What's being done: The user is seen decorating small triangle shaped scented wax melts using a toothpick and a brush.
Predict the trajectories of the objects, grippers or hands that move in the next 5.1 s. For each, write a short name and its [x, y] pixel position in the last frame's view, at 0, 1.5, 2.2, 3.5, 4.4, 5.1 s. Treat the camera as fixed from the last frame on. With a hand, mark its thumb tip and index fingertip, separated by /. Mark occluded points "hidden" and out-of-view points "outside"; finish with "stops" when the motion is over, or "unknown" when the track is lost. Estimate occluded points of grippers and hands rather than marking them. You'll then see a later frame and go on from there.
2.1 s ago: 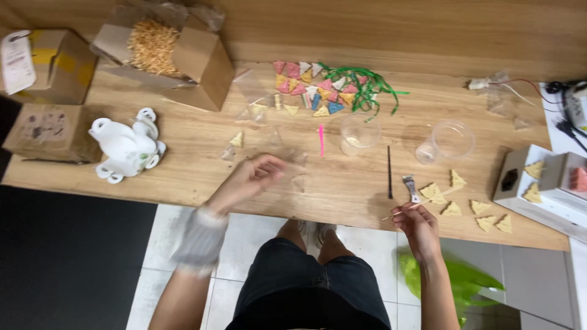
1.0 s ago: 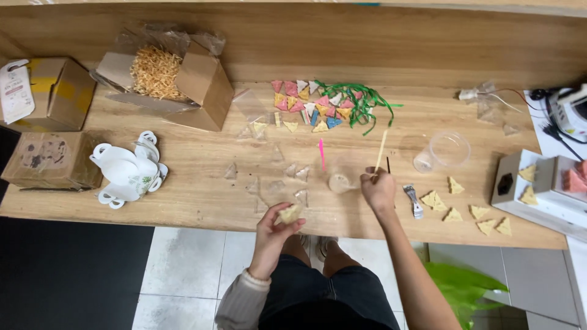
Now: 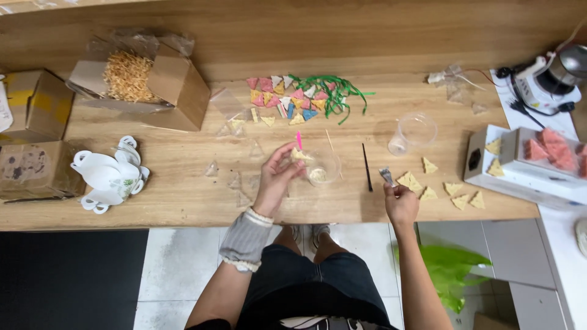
yellow tree-shaped wax melt: [299, 155] [279, 175] [328, 165] [325, 165] [331, 162] [324, 163]
clear plastic triangle mold: [299, 156] [279, 176] [328, 166] [326, 166] [331, 163] [324, 164]
metal fork-like scraper: [389, 181] [394, 174] [364, 171] [369, 192] [352, 165] [365, 155]
left hand: [300, 165]/[296, 145] [281, 184]/[273, 162] [330, 177]/[330, 152] [330, 176]/[333, 149] [333, 178]/[332, 156] [335, 175]/[334, 155]
right hand: [387, 183]/[390, 192] [393, 175]/[396, 179] [392, 169]/[388, 175] [383, 167]/[377, 156] [373, 151]/[372, 155] [371, 151]/[370, 159]

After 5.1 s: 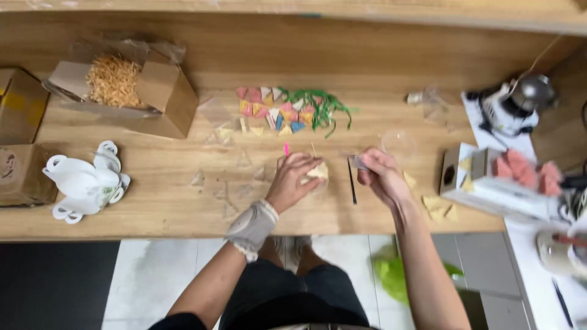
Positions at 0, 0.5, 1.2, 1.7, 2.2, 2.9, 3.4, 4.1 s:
yellow tree-shaped wax melt: [318, 171] [297, 167] [280, 172] [303, 170] [319, 183] [316, 187] stops
clear plastic triangle mold: [318, 171] [297, 168] [281, 173] [303, 171] [321, 184] [319, 188] [316, 191] [317, 193]
long wooden skewer: [314, 151] [314, 151] [314, 151] [386, 138] [401, 202] [393, 213] [398, 216] [402, 220]
metal fork-like scraper: [360, 162] [377, 197] [369, 181] stops
left hand: [328, 183]/[327, 163] [294, 167]/[297, 158] [266, 168]/[281, 159] [295, 163]/[310, 162] [312, 169]/[331, 175] [309, 170]/[325, 173] stops
right hand: [362, 160]/[362, 167] [395, 195]/[392, 200] [326, 175]/[332, 173] [371, 172]/[371, 161] [353, 186]/[354, 178] [340, 186]/[343, 187] [342, 187]/[344, 190] [343, 187]/[347, 193]

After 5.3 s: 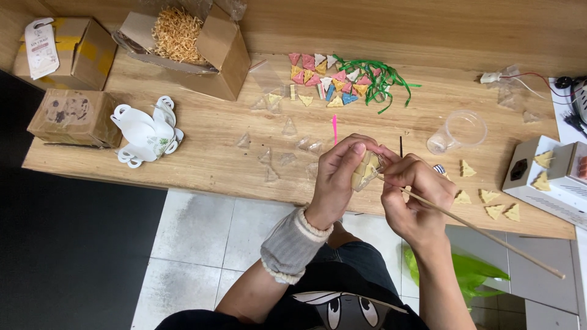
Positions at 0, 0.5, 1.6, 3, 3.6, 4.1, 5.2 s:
yellow tree-shaped wax melt: [366, 171] [366, 170] [367, 165] [364, 169] [364, 170] [366, 154] [363, 153]
clear plastic triangle mold: [368, 172] [368, 172] [366, 168] [363, 171] [363, 172] [367, 154] [363, 154]
long wooden skewer: [466, 222] [460, 230] [468, 201] [447, 218] [454, 218] [491, 180] [380, 164]
metal fork-like scraper: [439, 170] [439, 170] [439, 170] [439, 170] [439, 170] hidden [426, 176]
left hand: [360, 145]/[379, 152] [360, 145]/[377, 151] [357, 143]/[374, 149] [361, 149]/[376, 155] [363, 150]/[375, 155] [357, 136]/[372, 141] [363, 163]/[370, 142]
right hand: [391, 175]/[397, 183] [385, 180]/[392, 186] [384, 180]/[387, 182] [372, 180]/[376, 181] [376, 178]/[380, 179] [406, 161]/[411, 159] [424, 190]/[421, 194]

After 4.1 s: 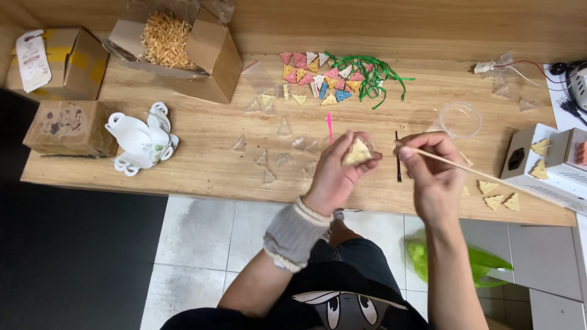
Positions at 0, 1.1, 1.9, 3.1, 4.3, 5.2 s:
yellow tree-shaped wax melt: [357, 152] [356, 150] [358, 153] [352, 136] [372, 136] [375, 152]
clear plastic triangle mold: [358, 152] [356, 151] [358, 154] [352, 137] [372, 135] [374, 152]
long wooden skewer: [482, 174] [370, 166] stops
metal fork-like scraper: hidden [420, 170] [405, 154] [410, 148] [419, 154] [419, 154]
left hand: [347, 134]/[361, 138] [356, 160]/[362, 138] [358, 162]/[359, 125] [353, 149]/[351, 128] [370, 146]/[361, 120] [372, 154]/[379, 136]
right hand: [395, 158]/[400, 156] [420, 184]/[417, 187] [401, 144]/[402, 155] [415, 160]/[411, 169] [382, 144]/[381, 142] [386, 154]/[382, 147]

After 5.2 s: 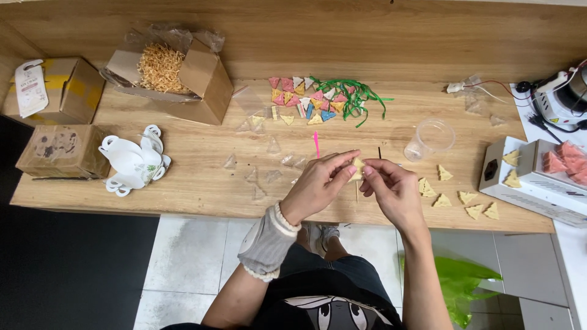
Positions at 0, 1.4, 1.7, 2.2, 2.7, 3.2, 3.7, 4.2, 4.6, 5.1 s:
yellow tree-shaped wax melt: [356, 169] [347, 153] [349, 157] [349, 170] [348, 167] [365, 159] [356, 172] [347, 168] [338, 163] [340, 167]
clear plastic triangle mold: [355, 169] [346, 155] [349, 158] [346, 172] [343, 170] [258, 179] [245, 181] [230, 184] stops
metal fork-like scraper: [398, 171] [398, 171] [398, 171] [398, 171] [398, 171] [398, 171] [398, 171] [397, 177] [397, 181] [394, 183]
left hand: [352, 170]/[358, 154] [343, 160]/[335, 151] [342, 165]/[338, 147] [339, 168]/[345, 152] [334, 167]/[340, 154] [251, 176]/[255, 170] [253, 164]/[245, 158] [333, 160]/[349, 168] [324, 157]/[337, 157] [330, 165]/[339, 156]
right hand: [365, 170]/[363, 164] [358, 163]/[356, 152] [357, 163]/[363, 149] [355, 166]/[357, 162] [358, 161]/[360, 160] [375, 154]/[374, 155] [368, 166]/[368, 165] [374, 165]/[373, 160] [401, 189]/[404, 188] [405, 188]/[411, 189]

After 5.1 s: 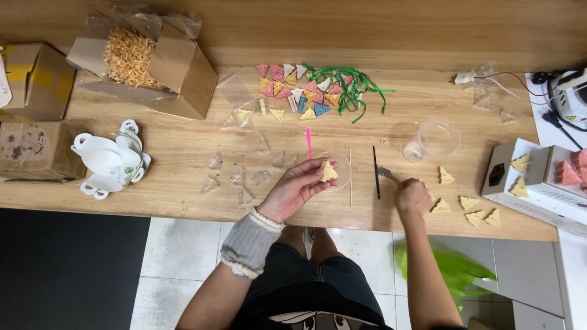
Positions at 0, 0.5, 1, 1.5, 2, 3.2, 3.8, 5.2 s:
metal fork-like scraper: [392, 177] [366, 159] [361, 160] [362, 161] [363, 162] [366, 160] [363, 164] [358, 169]
left hand: [317, 170]/[328, 158] [327, 175]/[339, 159] [326, 173]/[339, 160] [330, 175]/[340, 161] [329, 178]/[338, 164] [328, 171]/[337, 158] [333, 168]/[339, 159] [325, 166]/[334, 158]
right hand: [404, 184]/[411, 184] [381, 158]/[380, 158] [374, 157]/[371, 159] [373, 158]/[373, 159] [375, 158]/[374, 159] [380, 161]/[375, 165] [378, 162]/[373, 165] [371, 168]/[368, 168]

